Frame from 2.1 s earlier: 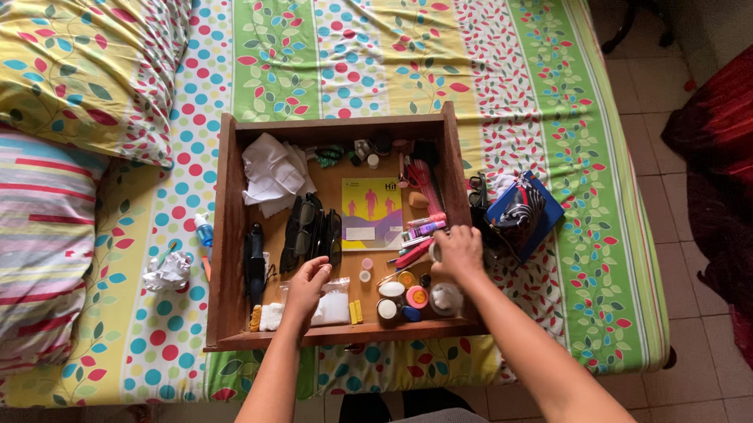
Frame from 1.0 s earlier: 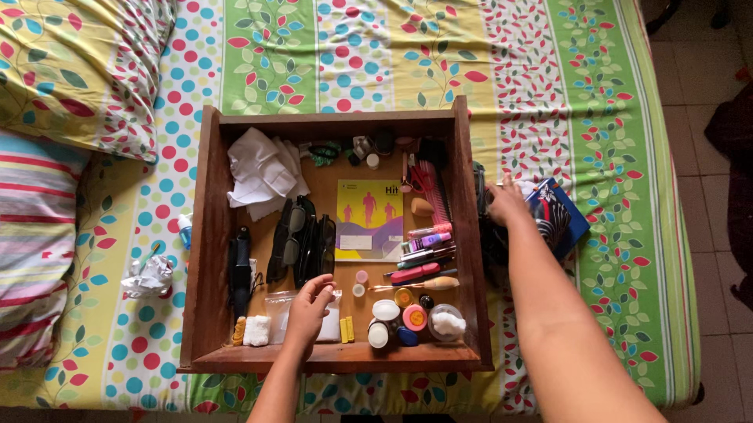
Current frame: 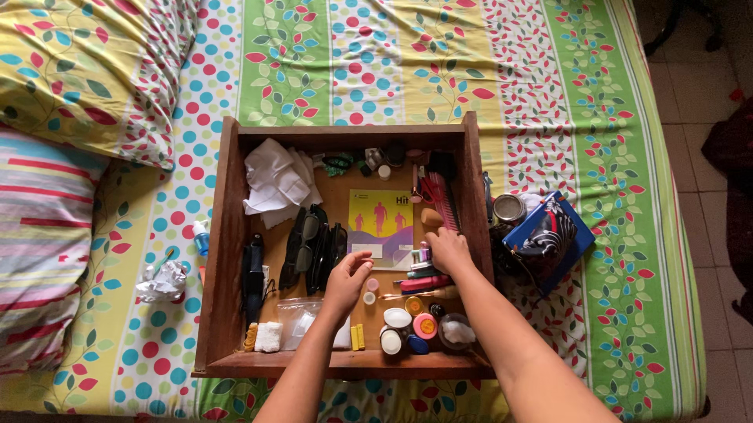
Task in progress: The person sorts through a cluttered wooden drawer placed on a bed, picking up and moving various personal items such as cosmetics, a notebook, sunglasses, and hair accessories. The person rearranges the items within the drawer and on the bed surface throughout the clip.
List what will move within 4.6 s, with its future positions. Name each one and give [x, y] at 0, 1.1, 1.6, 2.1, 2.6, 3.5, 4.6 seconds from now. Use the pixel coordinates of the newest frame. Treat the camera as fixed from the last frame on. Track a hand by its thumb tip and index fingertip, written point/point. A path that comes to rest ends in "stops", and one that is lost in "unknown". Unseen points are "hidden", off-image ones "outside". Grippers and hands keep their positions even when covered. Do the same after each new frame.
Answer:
purple and white tube: [424, 253] [513, 207] [519, 222] [530, 209] stops
orange makeup sponge: [431, 216] [431, 216] [431, 216] [431, 216] [431, 209] [523, 166] [573, 165]
left hand: [369, 265]/[371, 256] [379, 268]/[382, 259] [416, 256]/[415, 247] [419, 239]/[413, 231] [434, 229]/[435, 227] [522, 189]/[527, 181] [436, 198]/[425, 188]
right hand: [438, 249]/[430, 242] [506, 211]/[516, 198] [519, 226]/[530, 206] [541, 265]/[543, 251] [472, 240]/[491, 212] stops

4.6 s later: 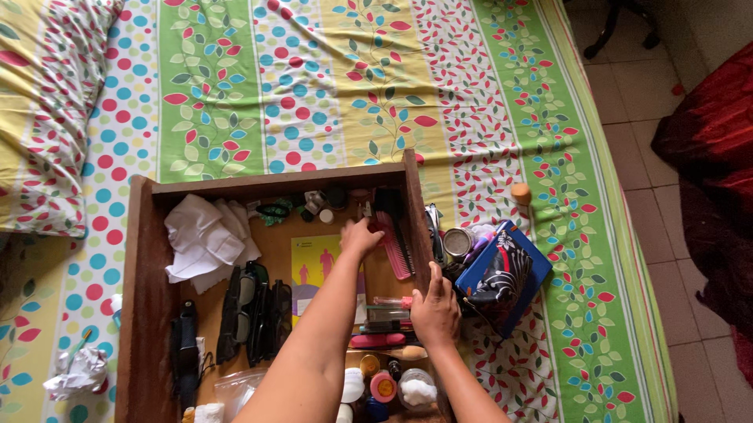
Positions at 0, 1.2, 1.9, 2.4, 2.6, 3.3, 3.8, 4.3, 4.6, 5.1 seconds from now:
small pink cosmetic item: [364, 239] [527, 357] hidden hidden hidden hidden hidden hidden hidden hidden
white plastic bottle: [352, 383] [352, 383] [352, 383] [352, 383] [352, 383] [352, 383] [352, 383] [349, 383] [344, 351] [459, 331]
left hand: [382, 236]/[371, 224] [513, 349]/[493, 329] [473, 307]/[475, 305] [363, 297]/[362, 283] [334, 303]/[313, 281] [357, 348]/[352, 330] [357, 348]/[354, 338] [360, 388]/[364, 365] [345, 352]/[352, 327] [432, 360]/[430, 305]
right hand: [415, 292]/[435, 261] [416, 287]/[433, 257] [414, 285]/[436, 264] [414, 290]/[433, 257] [416, 291]/[435, 259] [417, 294]/[434, 261] [419, 292]/[435, 260] [415, 299]/[439, 258] [397, 317]/[426, 267] [446, 343]/[459, 311]

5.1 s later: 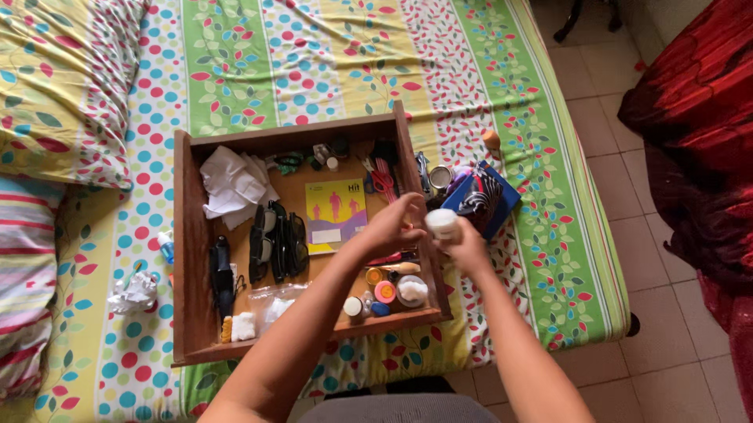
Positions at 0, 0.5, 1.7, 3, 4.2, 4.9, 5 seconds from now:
white plastic bottle: [444, 227] [465, 260] [461, 271] stops
small round white container: hidden hidden [337, 279] [338, 235] [515, 245] hidden hidden
small round pink container: hidden hidden [338, 271] [337, 242] [511, 252] hidden hidden
white cotton wad: [279, 309] [279, 309] [279, 309] [290, 278] [499, 258] [489, 262] [488, 262]
left hand: [421, 236]/[419, 200] [341, 272]/[337, 255] [270, 303]/[274, 285] [298, 283]/[293, 270] [342, 241]/[343, 232] [309, 250]/[308, 244] [309, 250]/[308, 244]
right hand: [436, 244]/[446, 222] [469, 256]/[483, 246] [343, 278]/[333, 272] [335, 241]/[341, 242] [501, 240]/[505, 242] [485, 257]/[491, 247] [487, 258]/[493, 246]

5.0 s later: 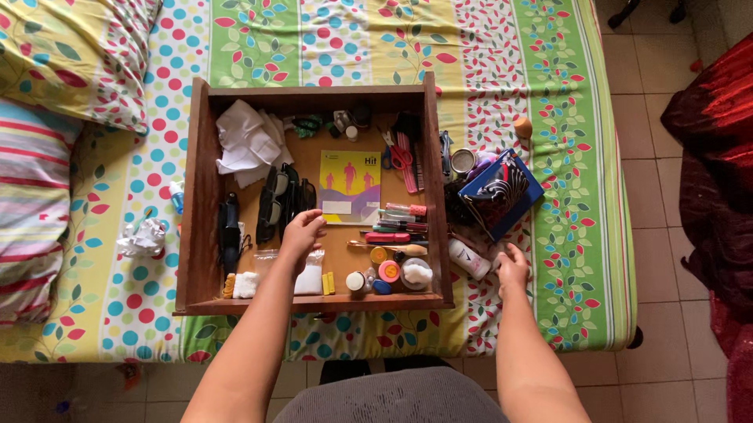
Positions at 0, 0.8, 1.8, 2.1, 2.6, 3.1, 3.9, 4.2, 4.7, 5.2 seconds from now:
glasses with grey lenses: [278, 197] [278, 197] [287, 184] [332, 153] [464, 225] hidden hidden hidden hidden hidden
dark blue wristwatch: [231, 233] [231, 233] [231, 233] [231, 233] [231, 233] [231, 233] [226, 221] [228, 225] [219, 220] [328, 180]
left hand: [323, 219]/[322, 214] [258, 233]/[259, 229] [292, 202]/[284, 198] [318, 182]/[315, 174] [459, 220]/[462, 213] [383, 189]/[381, 179] [246, 233]/[238, 227] [248, 253]/[246, 249] [252, 229]/[239, 232] [334, 203]/[337, 195]
right hand: [499, 251]/[506, 240] [488, 227]/[487, 219] [393, 242]/[390, 237] [410, 240]/[406, 235] [483, 253]/[478, 249] [495, 251]/[491, 247] [417, 219]/[414, 216] [384, 208]/[381, 204] [344, 209]/[342, 207] [345, 173]/[342, 175]

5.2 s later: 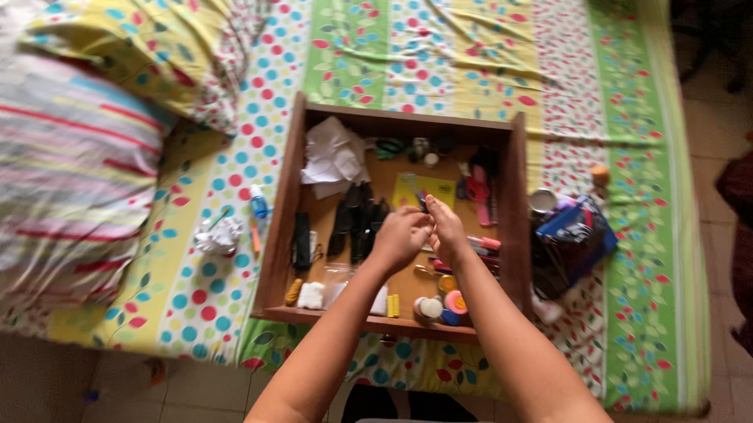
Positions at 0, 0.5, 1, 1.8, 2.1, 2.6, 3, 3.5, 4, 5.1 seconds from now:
dark blue wristwatch: [425, 206] [567, 231] [585, 226] [565, 220] stops
white cloth: [332, 153] [332, 153] [332, 153] [332, 153] [332, 153] [325, 150] [351, 107] [572, 54] [550, 154] [546, 155]
left hand: [425, 230]/[425, 221] [454, 254]/[453, 227] [407, 235]/[402, 220] [382, 222]/[373, 209] [365, 193]/[351, 176] [347, 169]/[334, 169] [366, 113]/[361, 103] [572, 100]/[576, 76] [542, 185]/[534, 151] [530, 173]/[528, 153]
right hand: [430, 199]/[423, 201] [554, 225]/[569, 208] [557, 246]/[569, 229] [499, 223]/[518, 196] [501, 227]/[518, 191] [501, 216]/[514, 186] stops

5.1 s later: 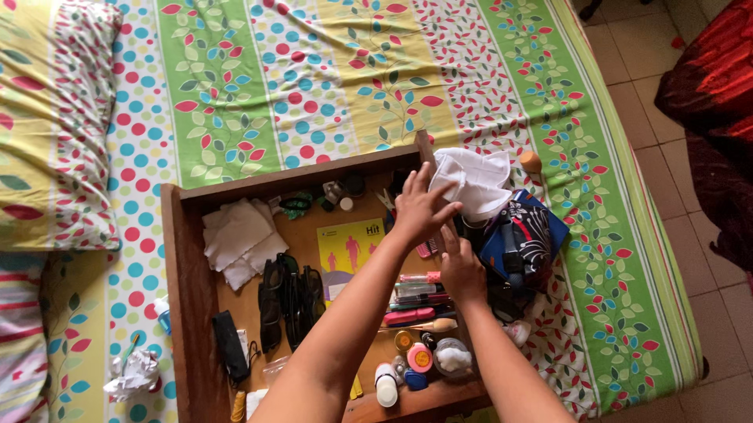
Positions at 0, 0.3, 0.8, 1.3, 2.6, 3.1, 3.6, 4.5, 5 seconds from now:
white cloth: [472, 182] [471, 182] [470, 180] [478, 159] [464, 157] stops
small green and black bottle: [326, 204] [326, 204] [326, 204] [326, 204] [320, 208] [310, 218] [348, 207] [473, 192] [473, 192]
left hand: [460, 209]/[453, 183] [483, 210]/[460, 182] [476, 225]/[454, 200] [484, 174]/[475, 132] [334, 210]/[319, 190] [327, 222]/[309, 205] [340, 206]/[341, 193] [378, 184]/[377, 179] [408, 249]/[405, 246]

